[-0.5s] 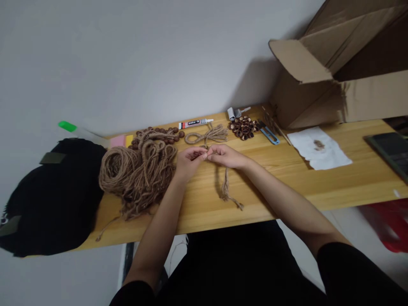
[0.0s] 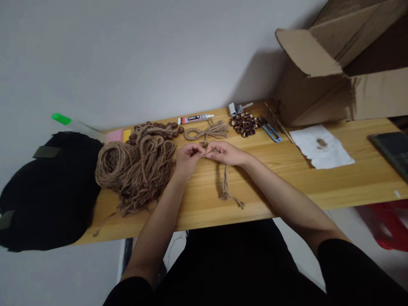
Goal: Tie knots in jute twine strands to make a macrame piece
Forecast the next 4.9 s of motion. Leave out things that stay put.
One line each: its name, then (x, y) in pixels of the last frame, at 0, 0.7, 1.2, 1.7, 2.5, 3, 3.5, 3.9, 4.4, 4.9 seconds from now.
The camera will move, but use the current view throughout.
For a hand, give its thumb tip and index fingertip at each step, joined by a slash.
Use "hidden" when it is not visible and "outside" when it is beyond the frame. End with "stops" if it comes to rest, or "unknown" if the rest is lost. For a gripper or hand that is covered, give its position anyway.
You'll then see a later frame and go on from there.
knotted bundle of jute twine strands: (225, 173) (223, 173) (222, 166) (224, 164) (220, 169) (224, 175) (229, 168) (230, 168) (232, 164) (236, 158)
left hand: (204, 153)/(202, 152) (206, 152)/(202, 152) (205, 147)/(209, 149) (208, 151)/(212, 147) (206, 146)/(205, 150) (208, 152)/(210, 155) (214, 145)/(215, 148) (218, 142)/(216, 149) (220, 145)/(214, 155) (209, 155)/(203, 157)
right hand: (204, 158)/(208, 157) (203, 157)/(207, 157) (205, 152)/(210, 155) (210, 148)/(212, 151) (207, 147)/(208, 148) (210, 154)/(207, 153) (216, 145)/(212, 146) (220, 144)/(214, 143) (223, 139)/(219, 142) (228, 132)/(224, 138)

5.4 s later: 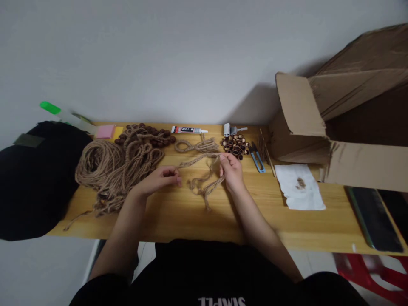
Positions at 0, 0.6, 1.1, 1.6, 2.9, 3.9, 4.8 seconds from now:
knotted bundle of jute twine strands: (217, 180) (216, 184) (213, 184) (213, 184) (205, 192) (208, 192) (214, 189)
left hand: (183, 180)/(177, 183) (205, 169)/(207, 163) (210, 163)/(214, 167) (211, 166)/(215, 166) (192, 170)/(192, 174) (198, 166)/(192, 173) (199, 165)/(194, 171)
right hand: (220, 154)/(217, 157) (215, 156)/(214, 159) (214, 158)/(212, 160) (215, 159)/(213, 159) (200, 172)/(196, 170) (199, 173)/(197, 172) (206, 167)/(205, 171)

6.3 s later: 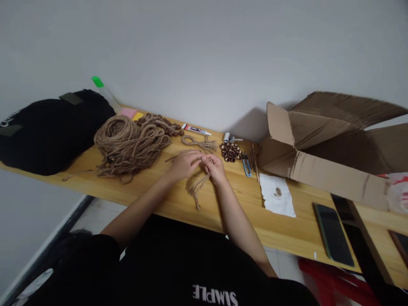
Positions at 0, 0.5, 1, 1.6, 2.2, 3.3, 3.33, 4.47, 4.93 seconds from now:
left hand: (201, 160)/(206, 157) (202, 159)/(205, 157) (199, 157)/(202, 158) (199, 156)/(199, 160) (200, 157)/(199, 158) (200, 162)/(203, 168) stops

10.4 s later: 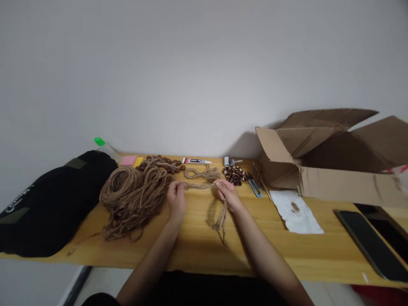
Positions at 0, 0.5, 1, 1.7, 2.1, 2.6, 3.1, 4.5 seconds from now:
knotted bundle of jute twine strands: (224, 205) (221, 205) (221, 207) (211, 203) (210, 197) (217, 195) (230, 201) (235, 203)
left hand: (182, 184)/(183, 186) (170, 179)/(167, 184) (160, 183)/(147, 189) (148, 185)/(148, 189) (143, 182)/(143, 185) (164, 187)/(168, 188) (206, 195)/(206, 193) (214, 195)/(212, 195)
right hand: (216, 183)/(214, 184) (216, 183)/(214, 184) (214, 184)/(212, 186) (204, 188)/(206, 190) (203, 188)/(206, 190) (206, 190)/(207, 189) (212, 188)/(212, 189) (216, 189)/(213, 191)

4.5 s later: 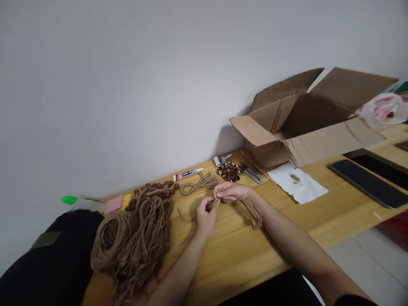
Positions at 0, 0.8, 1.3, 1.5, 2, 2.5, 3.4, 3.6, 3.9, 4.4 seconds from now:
left hand: (218, 201)/(216, 202) (210, 198)/(215, 203) (219, 201)/(217, 205) (219, 202)/(218, 204) (217, 200)/(219, 205) (221, 201)/(216, 211) (223, 202)/(215, 213) (224, 202)/(214, 213) (222, 201)/(213, 213) (216, 200)/(219, 209)

